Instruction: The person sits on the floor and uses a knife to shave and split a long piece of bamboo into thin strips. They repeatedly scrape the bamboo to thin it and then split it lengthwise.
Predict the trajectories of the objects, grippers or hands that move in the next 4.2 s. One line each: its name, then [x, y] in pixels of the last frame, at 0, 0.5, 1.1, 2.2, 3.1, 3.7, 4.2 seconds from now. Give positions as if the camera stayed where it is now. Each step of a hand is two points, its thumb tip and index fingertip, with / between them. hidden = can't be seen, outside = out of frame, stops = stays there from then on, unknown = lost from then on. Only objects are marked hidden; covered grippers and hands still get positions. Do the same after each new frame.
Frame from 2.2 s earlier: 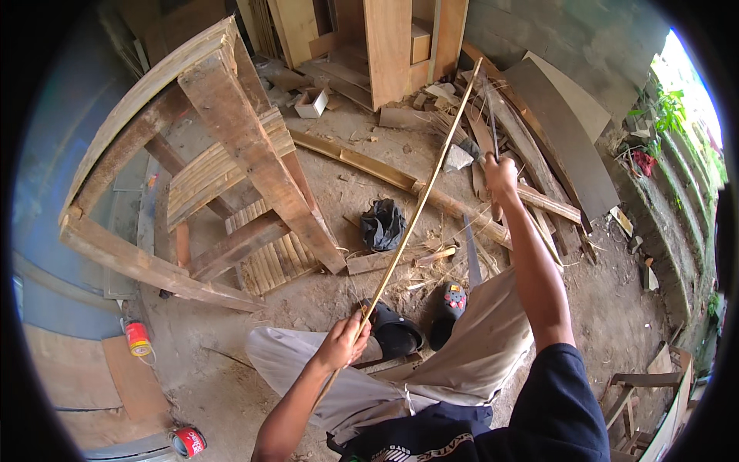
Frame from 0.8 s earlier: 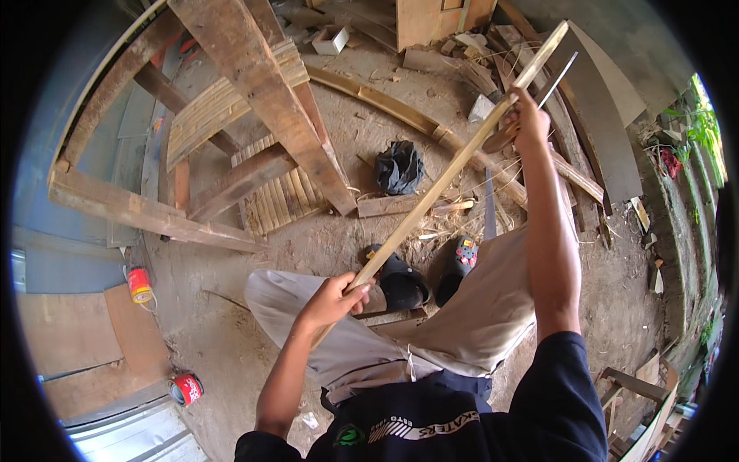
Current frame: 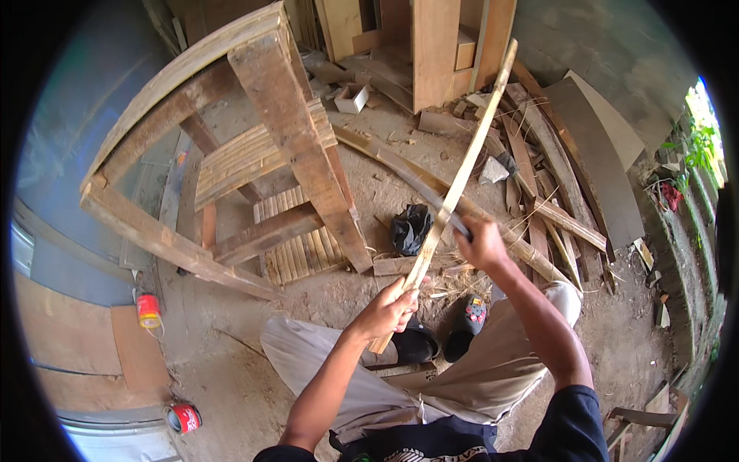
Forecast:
long bamboo strip: [451, 199] [436, 205] [450, 211] [436, 209] [444, 214] [450, 232] [450, 242]
machete knife with wooden handle: [430, 196] [476, 166] [442, 206] [401, 234] [425, 250] [465, 190] [483, 168]
left hand: [418, 291]/[428, 280] [410, 299]/[418, 294] [416, 296]/[425, 289] [421, 287]/[428, 285] [418, 303]/[422, 304] [409, 329]/[417, 325] [403, 338]/[410, 335]
right hand: [458, 231]/[461, 232] [486, 192]/[489, 201] [466, 234]/[469, 234] [447, 258]/[451, 256] [464, 252]/[465, 250] [492, 208]/[494, 210] [506, 201]/[510, 204]

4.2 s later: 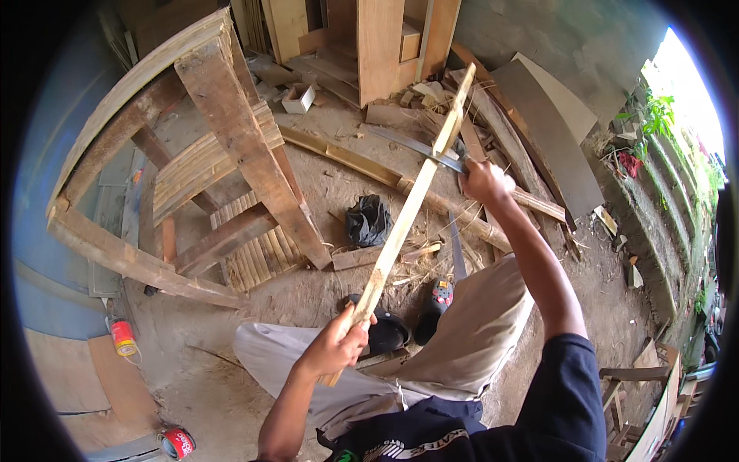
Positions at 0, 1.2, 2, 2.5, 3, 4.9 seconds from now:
long bamboo strip: [402, 225] [394, 238] [394, 197] [406, 203] [411, 211] [380, 204]
machete knife with wooden handle: [430, 152] [422, 204] [398, 225] [391, 220] [406, 202] [414, 147]
left hand: [368, 325]/[375, 321] [328, 354]/[333, 353] [377, 287]/[381, 291] [379, 300]/[382, 303] [368, 323]/[371, 325] [359, 282]/[369, 285]
right hand: [456, 181]/[461, 184] [472, 190]/[478, 192] [428, 230]/[435, 227] [433, 220]/[439, 220] [455, 198]/[457, 196] [409, 169]/[414, 179]

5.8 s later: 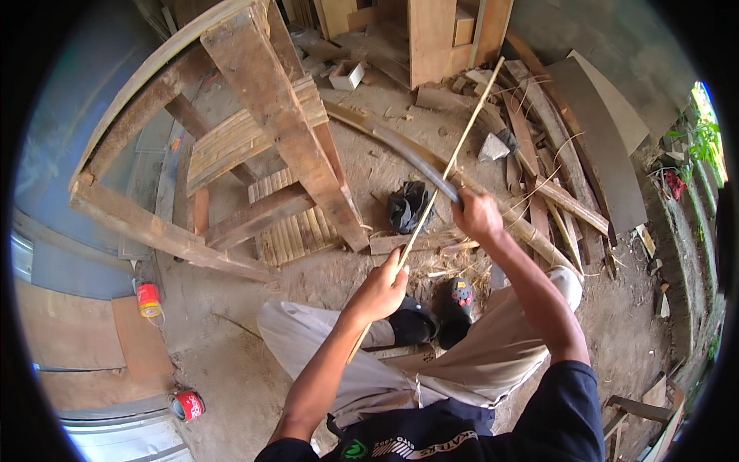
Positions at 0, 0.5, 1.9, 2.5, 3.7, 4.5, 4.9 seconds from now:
long bamboo strip: [427, 210] [424, 205] [419, 220] [407, 217] [423, 183] [437, 208] [385, 232]
machete knife with wooden handle: [427, 171] [414, 209] [477, 121] [484, 128] [434, 170] [542, 141] [489, 138]
left hand: [409, 263]/[403, 242] [404, 260]/[403, 247] [369, 328]/[376, 306] [350, 346]/[359, 327] [402, 272]/[400, 253] [346, 339]/[358, 318] [293, 331]/[305, 305]
right hand: [452, 205]/[456, 206] [451, 230]/[452, 228] [500, 147]/[505, 149] [497, 151]/[502, 152] [464, 199]/[466, 203] [537, 152]/[542, 160] [467, 148]/[471, 160]

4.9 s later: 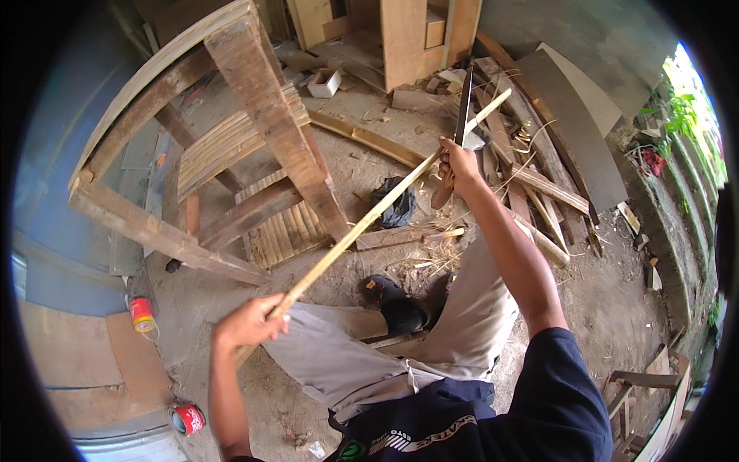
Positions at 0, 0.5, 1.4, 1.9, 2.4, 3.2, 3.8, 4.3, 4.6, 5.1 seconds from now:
long bamboo strip: [369, 219] [287, 190] [319, 140] [323, 71] [339, 57] [343, 98] [339, 101] [321, 114] [320, 118] [341, 106]
machete knife with wooden handle: [461, 127] [432, 164] [399, 220] [386, 170] [360, 24] [393, 198] [382, 216] [385, 231] [389, 239] [389, 240]
left hand: [287, 320]/[297, 295] [232, 274]/[209, 258] outside outside outside outside outside outside/[253, 6] outside/[248, 7] [302, 2]/[301, 15]
right hand: [441, 138]/[446, 149] [415, 167]/[414, 176] [395, 244]/[391, 252] [388, 211]/[380, 214] [358, 70]/[373, 26] [395, 225]/[396, 212] [383, 240]/[386, 228] [385, 247]/[388, 242] [387, 253]/[388, 250] [391, 257]/[393, 259]

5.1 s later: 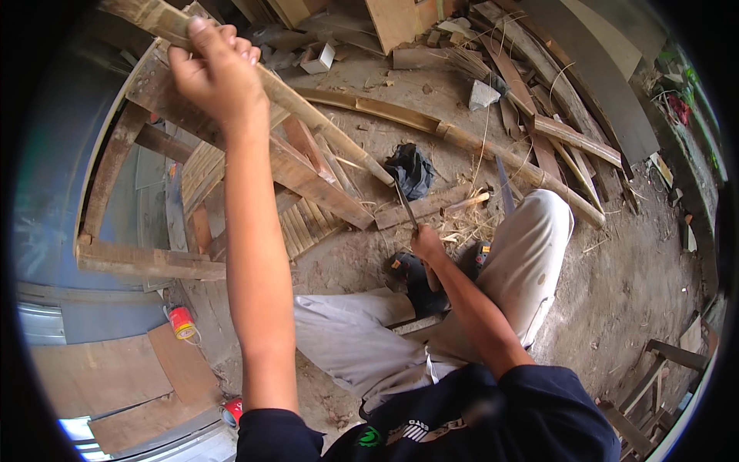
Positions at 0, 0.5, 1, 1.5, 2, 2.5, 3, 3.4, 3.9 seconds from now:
long bamboo strip: [294, 104] [277, 120] [265, 124] [287, 94] [284, 91] [257, 105] [253, 127] [263, 120] [274, 121]
machete knife with wooden handle: [410, 214] [417, 209] [400, 184] [392, 191] [339, 149] [347, 164] [349, 180] [347, 176] [397, 210]
left hand: [201, 10]/[211, 22] outside/[151, 6] [72, 74]/[146, 77] unknown
right hand: [414, 232]/[417, 233] [418, 227]/[420, 229] [404, 218]/[405, 216] [388, 221]/[388, 215] [351, 224]/[354, 196] [359, 219]/[361, 208] [364, 234]/[367, 228] [370, 230]/[372, 229] [398, 232]/[401, 232]

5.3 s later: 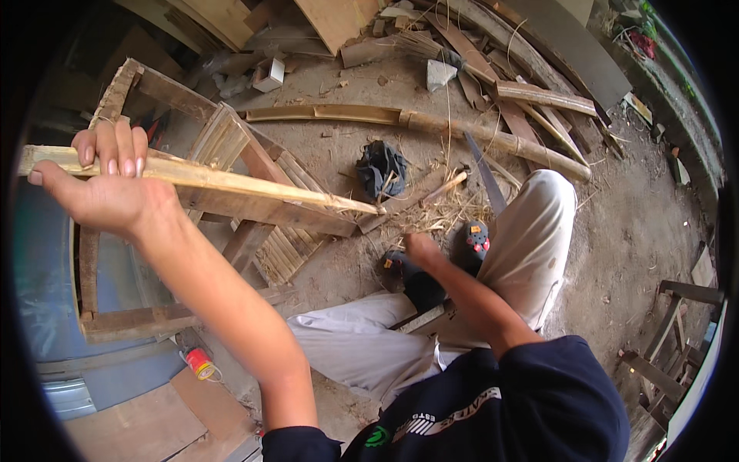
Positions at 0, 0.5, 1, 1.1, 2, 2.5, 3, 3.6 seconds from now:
long bamboo strip: [225, 181] [213, 180] [231, 181] [225, 178] [237, 174] [242, 176] [238, 188] [231, 246]
machete knife with wooden handle: [403, 234] [310, 187] [311, 192] [362, 203] [381, 216] [392, 220] [398, 222] [314, 232]
right hand: [409, 244]/[412, 248] [335, 236]/[348, 242] [355, 238]/[361, 237] [368, 228]/[374, 227] [400, 238]/[404, 243] [405, 237]/[411, 243] [411, 242]/[416, 247] [342, 262]/[349, 261]

